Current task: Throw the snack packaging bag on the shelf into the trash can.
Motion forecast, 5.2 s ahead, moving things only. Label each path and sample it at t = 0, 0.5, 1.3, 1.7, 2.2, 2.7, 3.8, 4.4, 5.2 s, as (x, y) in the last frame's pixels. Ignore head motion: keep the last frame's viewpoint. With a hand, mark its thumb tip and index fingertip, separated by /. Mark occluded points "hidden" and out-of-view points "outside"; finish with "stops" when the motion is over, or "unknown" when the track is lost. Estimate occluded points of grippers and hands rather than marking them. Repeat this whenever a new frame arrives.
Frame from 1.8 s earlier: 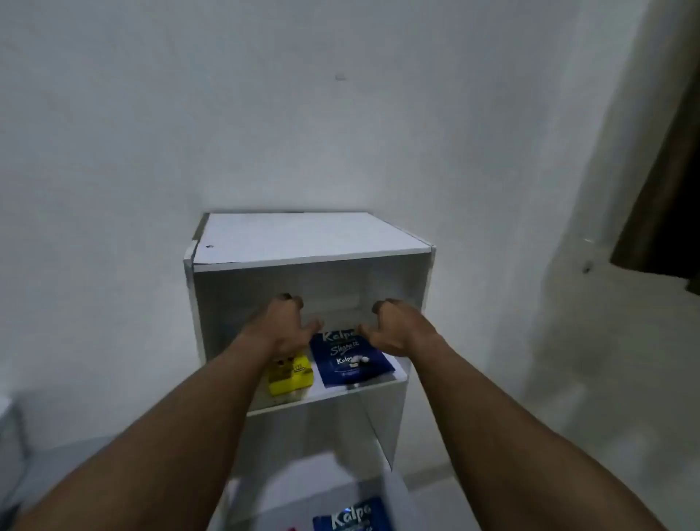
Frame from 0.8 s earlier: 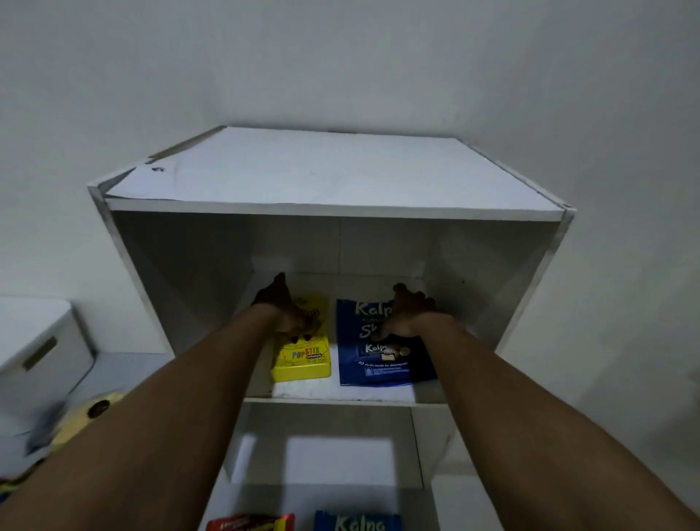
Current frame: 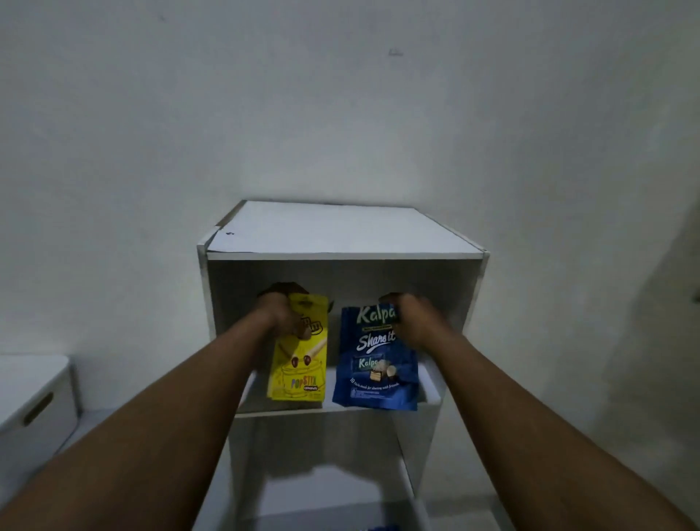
yellow snack pouch: (300, 348) (373, 406) outside outside outside outside stops
blue Kalpa snack pouch: (377, 357) (490, 526) outside outside outside outside hidden hidden hidden
blue Kalpa snack pouch: (384, 529) (384, 529) (384, 529) (384, 529) (384, 529) (384, 529) outside outside outside
left hand: (309, 338)/(303, 309) (369, 428)/(377, 344) outside outside outside outside outside outside outside/(310, 498)
right hand: (396, 325)/(382, 304) (551, 474)/(521, 397) outside outside outside outside outside/(380, 527) outside/(372, 529) outside

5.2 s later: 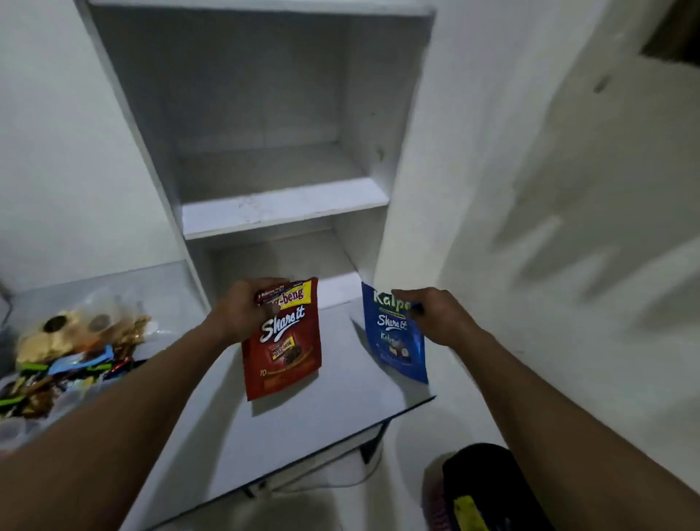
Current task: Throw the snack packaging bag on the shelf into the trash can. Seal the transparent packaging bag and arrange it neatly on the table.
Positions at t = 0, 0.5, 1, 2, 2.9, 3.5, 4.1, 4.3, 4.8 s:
blue Kalpa snack pouch: (395, 333) (586, 420) (628, 509) outside hidden hidden hidden hidden hidden
red Beng-Beng snack pouch: (282, 337) (438, 361) (523, 445) hidden hidden hidden hidden hidden hidden
clear zip bag of dark snacks: (2, 352) (2, 352) (2, 352) (2, 352) (2, 352) hidden hidden hidden outside
left hand: (279, 306)/(289, 282) (449, 334)/(465, 307) (543, 430)/(557, 411) (536, 450)/(521, 417) (12, 463)/outside outside outside (5, 310)/(11, 292) outside
right hand: (414, 311)/(396, 295) (622, 405)/(597, 366) (656, 511)/(635, 472) (596, 480)/(598, 468) (216, 394)/(270, 350) outside/(40, 272) (15, 309)/(51, 294) (13, 323)/(45, 316) (9, 291)/outside

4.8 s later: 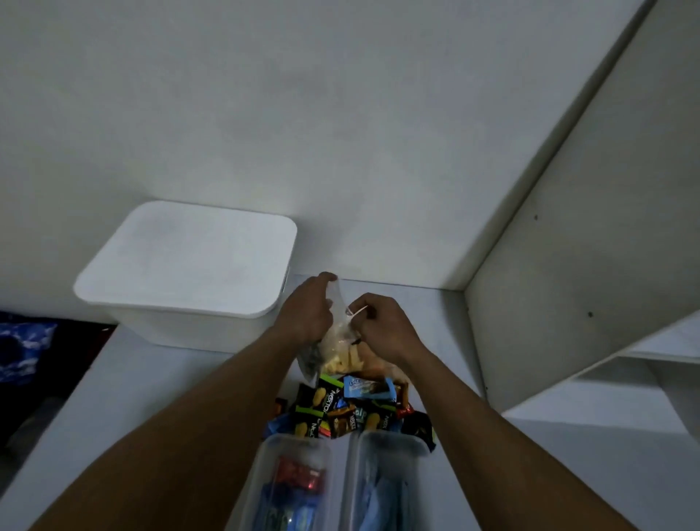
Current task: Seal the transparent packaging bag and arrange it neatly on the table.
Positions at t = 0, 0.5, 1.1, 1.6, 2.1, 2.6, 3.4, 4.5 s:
clear zip bag of dark snacks: (319, 345) (366, 302) (388, 240) (387, 190) (396, 193) (382, 179) (339, 177) (376, 143)
left hand: (327, 303)/(334, 275) (353, 248)/(347, 244) (395, 144)/(395, 152) (402, 80)/(402, 93) (405, 64)/(405, 84) (391, 45)/(394, 64) (365, 39)/(362, 63) (389, 0)/(344, 5)
right hand: (361, 320)/(350, 318) (401, 250)/(403, 260) (435, 148)/(436, 165) (454, 97)/(451, 107) (470, 86)/(465, 101) (478, 83)/(469, 84) (431, 60)/(429, 76) (446, 57)/(436, 74)

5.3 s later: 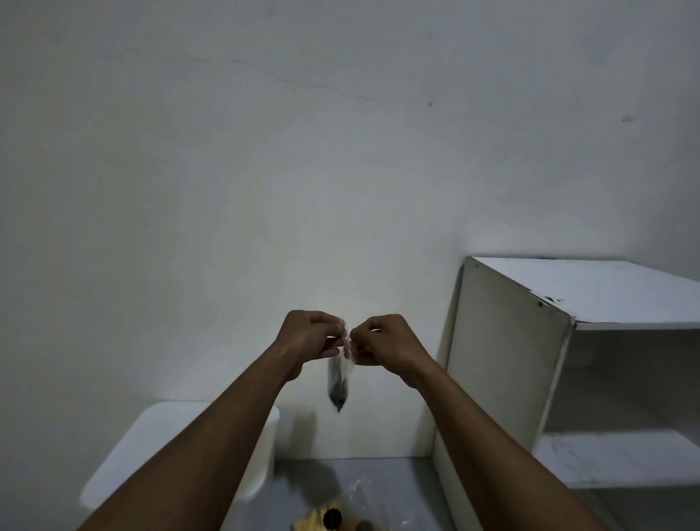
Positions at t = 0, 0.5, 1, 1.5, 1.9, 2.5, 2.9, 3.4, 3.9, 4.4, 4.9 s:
clear zip bag of dark snacks: (339, 372) (305, 385) (348, 388) (342, 400) (334, 422) (317, 459) stops
clear zip bag of yellow sticks: (320, 519) (320, 519) (320, 519) (320, 519) (320, 519) (320, 519) outside (326, 524) (342, 467) (336, 405) (337, 392)
left hand: (339, 333)/(342, 329) (327, 330)/(331, 332) (333, 391)/(338, 389) (319, 424)/(323, 421) (305, 442)/(306, 436) (336, 503)/(318, 487) (337, 517)/(327, 502) (325, 509)/(321, 492) (337, 466)/(329, 453) (329, 357)/(328, 362) (329, 321)/(331, 326)
right hand: (357, 337)/(355, 346) (328, 339)/(339, 342) (365, 369)/(360, 365) (351, 424)/(347, 423) (339, 436)/(343, 434) (353, 479)/(357, 458) (367, 499)/(371, 474) (364, 521)/(369, 514) (357, 436)/(359, 432) (355, 346)/(356, 349) (352, 321)/(353, 327)

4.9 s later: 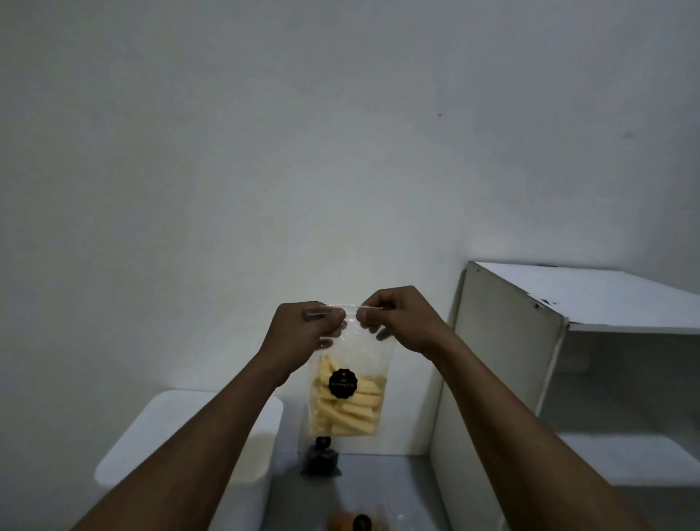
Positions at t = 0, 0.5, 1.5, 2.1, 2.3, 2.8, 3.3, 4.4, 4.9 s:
clear zip bag of yellow sticks: (347, 376) (345, 357) (337, 352) (334, 352) (340, 353) (327, 345) (332, 343) (340, 343) (346, 346)
left hand: (339, 313)/(341, 317) (325, 295)/(329, 299) (325, 290)/(325, 300) (327, 293)/(331, 298) (331, 293)/(333, 299) (324, 291)/(328, 295) (335, 292)/(336, 298) (339, 290)/(339, 295) (348, 297)/(347, 302)
right hand: (361, 313)/(362, 319) (371, 294)/(370, 299) (372, 300)/(372, 304) (352, 297)/(353, 304) (349, 295)/(351, 302) (342, 293)/(344, 299) (361, 298)/(361, 302) (380, 299)/(378, 303) (369, 301)/(369, 307)

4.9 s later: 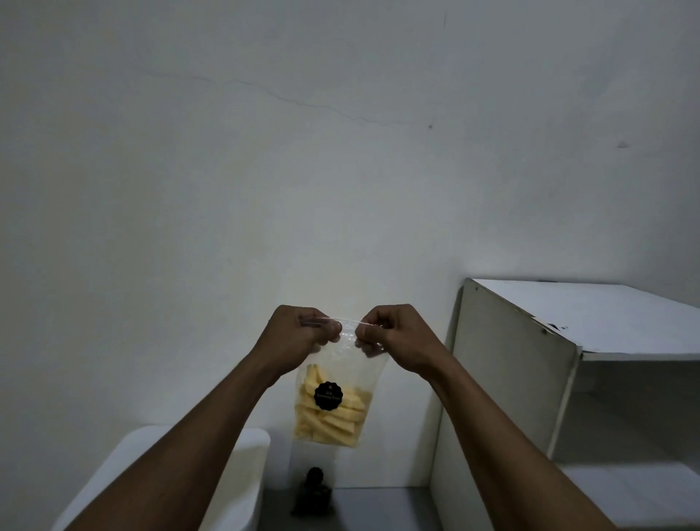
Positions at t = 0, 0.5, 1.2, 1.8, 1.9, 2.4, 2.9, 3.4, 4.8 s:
clear zip bag of yellow sticks: (334, 385) (329, 387) (323, 387) (321, 392) (314, 396) (345, 432) (368, 464) (372, 475) (381, 496)
clear zip bag of orange snacks: hidden hidden hidden outside outside outside outside outside (348, 473)
left hand: (336, 327)/(336, 332) (331, 310)/(315, 336) (330, 327)/(337, 344) (311, 335)/(316, 344) (310, 337)/(316, 348) (327, 424)/(330, 422) (356, 475)/(352, 463) (362, 493)/(354, 474) (335, 456)/(336, 464)
right hand: (360, 330)/(360, 337) (353, 338)/(354, 346) (344, 347)/(342, 355) (318, 371)/(331, 365) (335, 374)/(336, 375) (366, 397)/(366, 391) (380, 462)/(391, 456) (388, 479)/(395, 466) (369, 469)/(367, 463)

